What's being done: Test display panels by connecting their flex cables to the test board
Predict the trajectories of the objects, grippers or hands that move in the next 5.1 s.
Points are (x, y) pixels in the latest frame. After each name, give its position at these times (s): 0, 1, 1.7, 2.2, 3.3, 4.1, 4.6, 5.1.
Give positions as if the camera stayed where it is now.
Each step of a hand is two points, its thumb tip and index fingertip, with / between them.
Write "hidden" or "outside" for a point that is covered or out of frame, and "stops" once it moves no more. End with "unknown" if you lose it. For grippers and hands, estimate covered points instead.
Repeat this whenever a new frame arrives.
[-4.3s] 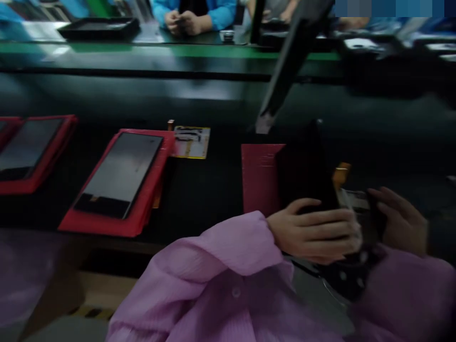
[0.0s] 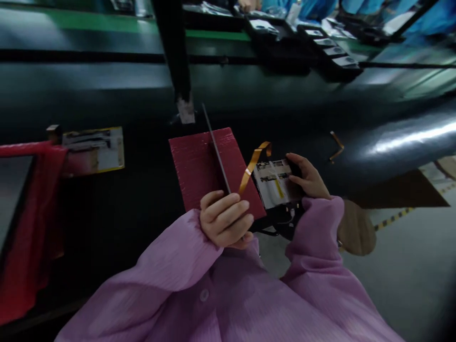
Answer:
left hand: (248, 230)/(245, 217) (252, 234)/(257, 215) (254, 233)/(256, 216) (254, 226)/(255, 216) (254, 232)/(259, 216) (255, 231)/(256, 218) (245, 223)/(233, 209) (235, 234)/(231, 222)
right hand: (286, 177)/(288, 155) (285, 177)/(282, 157) (284, 177)/(282, 157) (288, 179)/(281, 158) (284, 177)/(281, 159) (314, 166)/(319, 157) (320, 163)/(322, 157) (253, 216)/(248, 212)

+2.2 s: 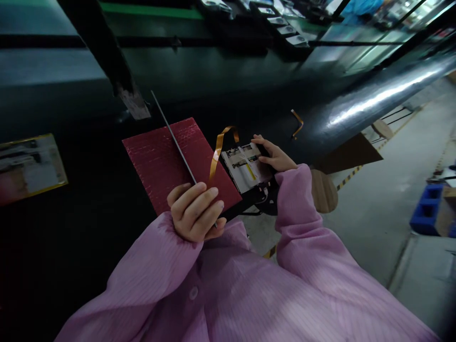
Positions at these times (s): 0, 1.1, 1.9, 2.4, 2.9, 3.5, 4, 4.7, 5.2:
display panel with black front and silver back: (182, 158) (187, 160) (186, 158) (177, 159) (174, 164) (174, 165) (168, 166) (179, 166) (196, 165)
long orange flex cable: (220, 140) (220, 140) (220, 140) (220, 140) (220, 140) (216, 139) (213, 139) (220, 129) (225, 107)
left hand: (225, 214)/(225, 204) (223, 221)/(228, 204) (224, 219)/(225, 206) (221, 212)/(209, 201) (210, 226)/(196, 218) (214, 217)/(186, 212) (198, 225)/(185, 204) (211, 226)/(212, 208) (234, 221)/(237, 200)
right hand: (259, 161)/(250, 142) (254, 160)/(250, 143) (280, 145)/(283, 136) (284, 142)/(285, 135) (223, 204)/(217, 202) (210, 209)/(209, 209) (210, 208)/(213, 211) (210, 193)/(203, 184) (242, 143)/(229, 145)

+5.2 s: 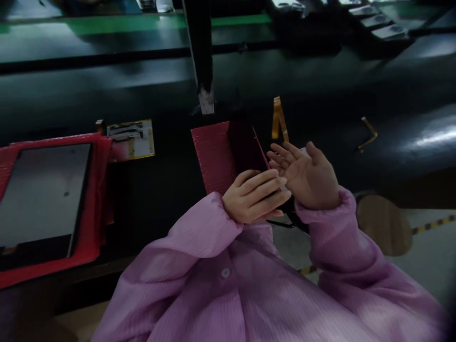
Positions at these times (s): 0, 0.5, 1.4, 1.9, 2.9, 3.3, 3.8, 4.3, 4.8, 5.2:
display panel with black front and silver back: (249, 159) (258, 150) (209, 179) (208, 168) stops
left hand: (282, 214)/(289, 196) (264, 206)/(280, 173) (199, 197)/(183, 175) (231, 190)/(227, 174) (281, 172)/(284, 158) stops

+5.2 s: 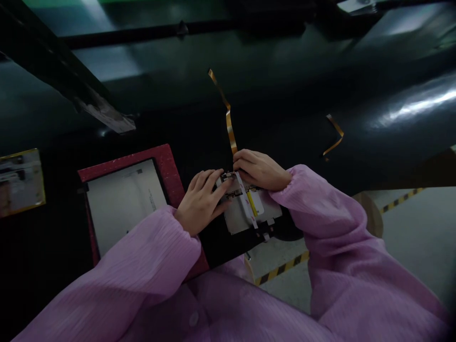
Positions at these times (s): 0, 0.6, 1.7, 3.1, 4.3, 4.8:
silver test board with yellow tape: (249, 201) (246, 199) (244, 196) (261, 200) stops
white ribbon cable with small connector board: (247, 199) (254, 203) (251, 202) (312, 229) (283, 147) (282, 149)
left hand: (230, 199)/(231, 179) (225, 171)/(223, 174) (224, 171)/(221, 177) (271, 250)/(269, 215) (307, 174)/(300, 181) (297, 177)/(294, 183)
right hand: (236, 170)/(235, 170) (240, 176)/(239, 177) (238, 173)/(237, 175) (318, 202)/(324, 203) (298, 142)/(294, 135) (305, 183)/(291, 171)

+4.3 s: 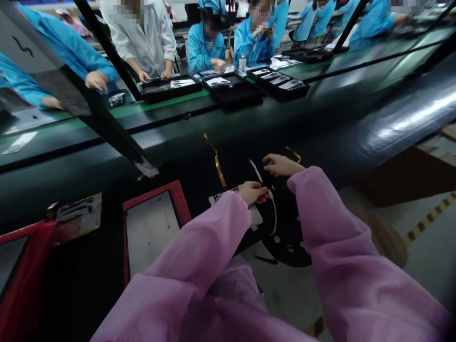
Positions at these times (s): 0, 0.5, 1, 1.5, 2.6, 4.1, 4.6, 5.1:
silver test board with yellow tape: (246, 209) (246, 209) (236, 208) stops
left hand: (271, 187)/(268, 193) (265, 190)/(264, 195) (242, 210)/(243, 209) (216, 201)/(216, 199) (216, 192)/(218, 195) (215, 193)/(217, 196) (211, 187)/(214, 187) (220, 208)/(216, 192)
right hand: (264, 168)/(262, 164) (268, 192)/(263, 187) (267, 193)/(264, 190) (270, 196)/(266, 188) (219, 190)/(222, 193) (219, 190)/(223, 194) (221, 190)/(219, 190) (219, 191)/(219, 194)

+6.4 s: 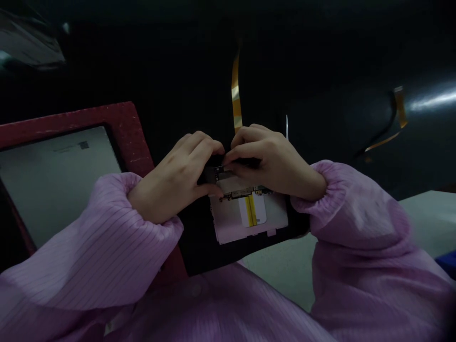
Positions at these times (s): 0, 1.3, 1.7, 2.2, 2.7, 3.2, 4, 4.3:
left hand: (223, 184)/(223, 158) (218, 187)/(221, 157) (218, 186)/(222, 156) (219, 185)/(220, 154) (222, 209)/(219, 168) (220, 208)/(220, 170) (217, 204)/(220, 168) (217, 203)/(218, 167)
right hand: (231, 161)/(224, 166) (231, 162)/(225, 165) (232, 163)/(224, 167) (232, 162)/(223, 164) (223, 165)/(225, 173) (224, 168)/(225, 176) (223, 165)/(224, 175) (228, 165)/(223, 178)

